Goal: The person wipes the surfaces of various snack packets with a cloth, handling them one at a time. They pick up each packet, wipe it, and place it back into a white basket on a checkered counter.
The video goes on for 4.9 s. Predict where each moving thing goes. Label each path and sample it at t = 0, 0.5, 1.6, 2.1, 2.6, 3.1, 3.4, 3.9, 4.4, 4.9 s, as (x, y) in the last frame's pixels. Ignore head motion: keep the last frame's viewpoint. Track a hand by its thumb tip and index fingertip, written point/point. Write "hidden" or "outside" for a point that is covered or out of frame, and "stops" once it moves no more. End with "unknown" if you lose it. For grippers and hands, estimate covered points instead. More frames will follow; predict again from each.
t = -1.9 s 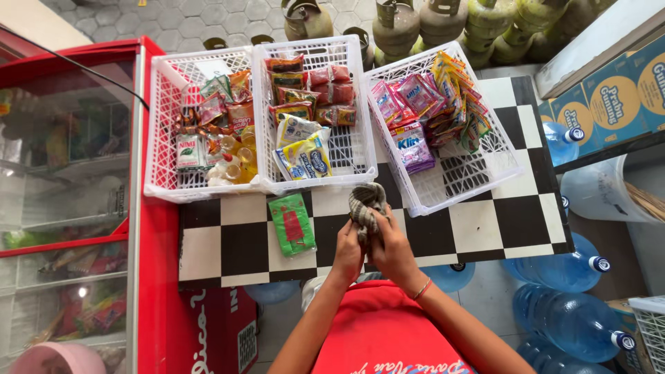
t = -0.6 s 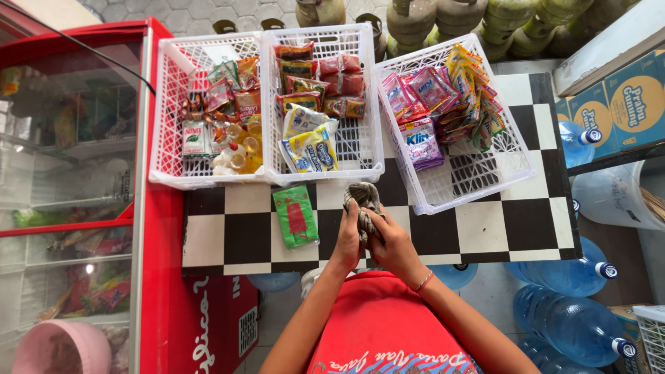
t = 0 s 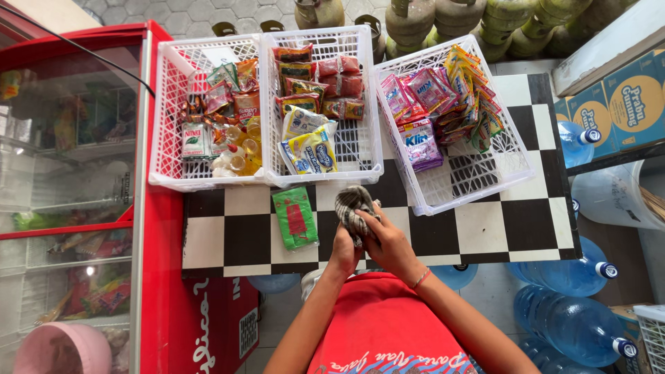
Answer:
grey checked cloth: (353, 209) (367, 205) (364, 222) stops
small dark red sachet: hidden (346, 222) (357, 210) (384, 203) (431, 187) (422, 183) (429, 186) stops
bunch of dark red sachets: hidden hidden hidden hidden hidden hidden hidden (445, 124) (418, 149) (266, 237)
left hand: (348, 215)/(362, 205) (335, 214)/(350, 202) (353, 203)/(352, 194) (389, 199)/(387, 193) (426, 184)/(426, 178) (427, 183)/(426, 181) (419, 181)/(420, 178) (406, 185)/(406, 183) (375, 200)/(352, 168) (268, 238)/(253, 230)
right hand: (368, 235)/(360, 211) (373, 231)/(370, 208) (373, 227)/(373, 211) (398, 203)/(394, 197) (437, 180)/(437, 173) (429, 176)/(436, 173) (453, 127)/(456, 118) (455, 113)/(455, 117) (425, 146)/(422, 139) (265, 216)/(264, 210)

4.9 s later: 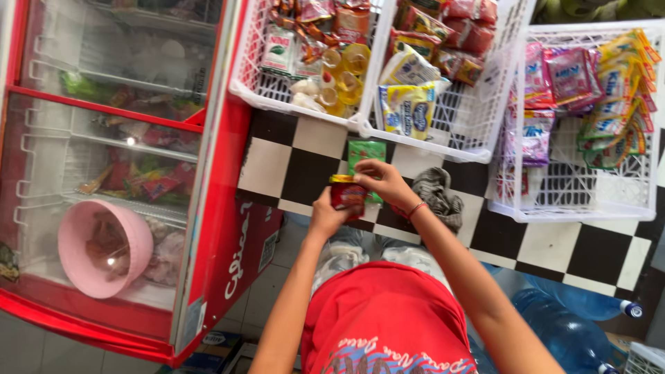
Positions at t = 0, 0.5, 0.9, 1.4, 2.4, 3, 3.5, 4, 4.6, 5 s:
grey checked cloth: (437, 199) (437, 199) (445, 203) (452, 210) (441, 208) (441, 208) (438, 214) (526, 197) (554, 198) (535, 246)
small dark red sachet: (512, 185) (512, 185) (512, 185) (512, 185) (540, 171) (348, 174) (359, 181) (372, 190) stops
bunch of dark red sachets: (348, 195) (325, 179) (322, 173) stops
yellow and white MamyPoko packs: (408, 98) (408, 98) (426, 98) (415, 102) (387, 175) (314, 224) (371, 196) (476, 198) (494, 203) (502, 206)
left hand: (360, 206)/(342, 189) (326, 190)/(300, 166) (425, 124)/(427, 99) (451, 117)/(450, 100) (380, 173)/(372, 172) (277, 230)/(255, 225) (355, 207)/(350, 180) (491, 229)/(504, 203) (501, 221)/(504, 194) (513, 235)/(501, 198)
right hand: (361, 180)/(359, 171) (391, 183)/(403, 168) (425, 221)/(436, 189) (447, 226)/(455, 201) (527, 172)/(531, 167) (358, 166)/(355, 165) (443, 216)/(449, 200) (535, 224)/(544, 202) (585, 228)/(550, 209) (545, 283)/(566, 246)

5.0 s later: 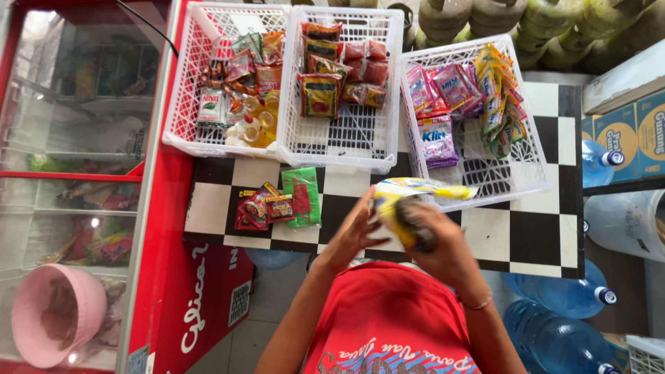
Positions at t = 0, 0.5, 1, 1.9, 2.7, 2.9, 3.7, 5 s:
grey checked cloth: (415, 225) (380, 209) (397, 194) (432, 238) (411, 173) (414, 168) (404, 166) (397, 173)
yellow and white MamyPoko packs: (400, 205) (374, 204) (382, 213) (398, 216) (384, 169) (385, 184) (380, 190) (430, 179)
left hand: (367, 208)/(370, 186) (353, 207)/(384, 198) (372, 212)/(392, 201) (370, 192)/(388, 192) (382, 193)/(393, 175) (389, 201)/(387, 175) (385, 213)/(380, 179) (386, 208)/(385, 179)
right hand: (402, 244)/(409, 207) (372, 238)/(368, 212) (402, 216)/(399, 192) (430, 255)/(426, 227) (395, 199)/(402, 168) (403, 184)/(404, 159) (403, 191)/(399, 164) (383, 210)/(379, 176)

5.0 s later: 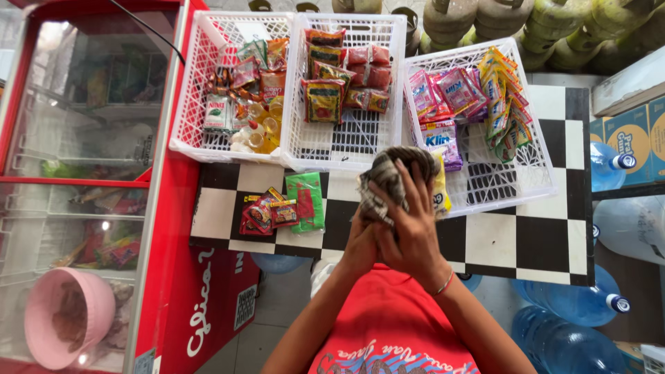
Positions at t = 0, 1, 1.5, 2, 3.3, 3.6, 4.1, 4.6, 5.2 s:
grey checked cloth: (395, 183) (388, 257) (426, 235) (378, 201) (429, 244) (454, 202) (391, 205) (390, 202) (395, 226)
yellow and white MamyPoko packs: (428, 189) (378, 198) (385, 194) (365, 155) (387, 223) (358, 222) (364, 206) (363, 222) (362, 205)
left hand: (384, 218)/(383, 189) (344, 194)/(357, 182) (382, 233)/(389, 208) (358, 205)/(375, 189) (375, 235)/(385, 229) (361, 218)/(366, 211) (356, 208)/(382, 203) (352, 209)/(372, 208) (372, 221)/(378, 219)
right hand: (380, 219)/(376, 186) (409, 211)/(393, 203) (415, 205)/(416, 198) (366, 236)/(370, 198) (423, 213)/(420, 201) (438, 210)/(439, 193) (386, 226)/(383, 200) (390, 209)/(389, 184) (393, 231)/(396, 210)

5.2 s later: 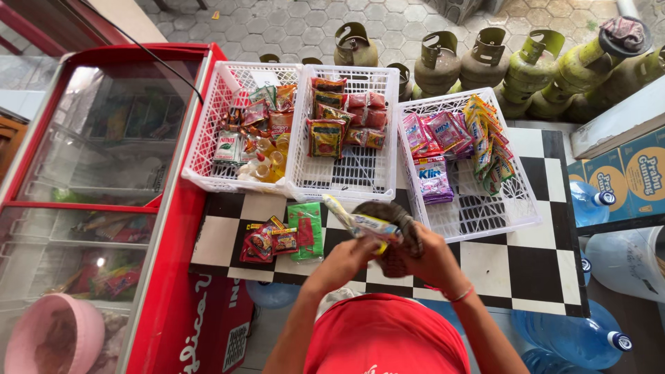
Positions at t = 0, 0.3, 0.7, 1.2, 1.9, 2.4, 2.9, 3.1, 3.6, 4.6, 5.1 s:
grey checked cloth: (393, 235) (396, 262) (444, 204) (403, 232) (395, 225) (389, 220) stops
yellow and white MamyPoko packs: (362, 225) (378, 262) (369, 225) (329, 214) (411, 268) (422, 255) (421, 229) (416, 264) (422, 251) (468, 219) (489, 216)
left hand: (371, 241)/(377, 241) (380, 264)/(362, 204) (363, 224)/(366, 216) (309, 215)/(321, 211) (366, 260)/(370, 213) (397, 248)/(380, 219) (393, 233)/(387, 224) (392, 223)/(384, 220) (398, 217)/(387, 209) (469, 231)/(456, 208) (473, 242)/(476, 222)
right hand: (391, 250)/(394, 230) (399, 266)/(397, 248) (442, 200)/(454, 188) (393, 236)/(399, 229) (402, 231)/(409, 220) (431, 237)/(445, 229) (463, 251)/(465, 243) (477, 263)/(438, 230) (435, 270)/(439, 238) (480, 218)/(492, 214) (478, 218)/(482, 216)

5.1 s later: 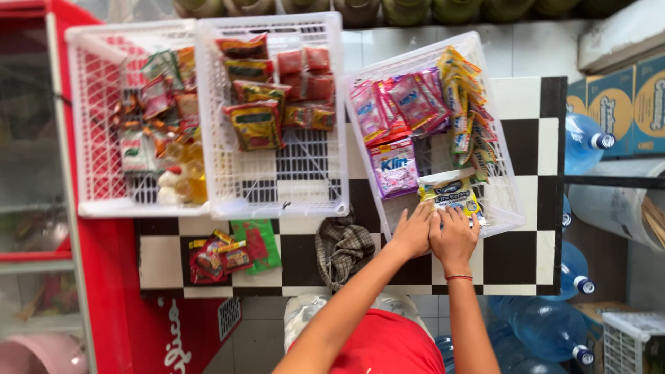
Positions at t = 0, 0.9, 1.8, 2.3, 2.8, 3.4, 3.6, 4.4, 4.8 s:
grey checked cloth: (343, 249) (343, 249) (343, 249) (345, 257) (324, 263) stops
white basket of detergent sachets: (431, 142) (428, 147) (462, 146) stops
white basket of red and yellow packets: (273, 116) (273, 116) (273, 116) (264, 126) (252, 133) (267, 116) stops
yellow packets with red edges: (255, 126) (255, 126) (255, 126) (255, 126) (255, 126) (238, 143) (255, 155) (166, 308) (119, 282)
left hand: (432, 234)/(436, 208) (394, 241)/(372, 208) (278, 224)/(256, 212) (280, 224)/(277, 215) (239, 210)/(233, 201) (226, 188)/(216, 179) (221, 188)/(198, 172) (150, 331)/(155, 320) (100, 296)/(97, 292)
right hand: (436, 214)/(441, 208) (438, 227)/(432, 217) (353, 281)/(378, 249) (347, 280)/(342, 257) (271, 209)/(272, 197) (235, 156)/(255, 143) (249, 163)/(258, 153) (178, 306)/(183, 295) (138, 281)/(143, 278)

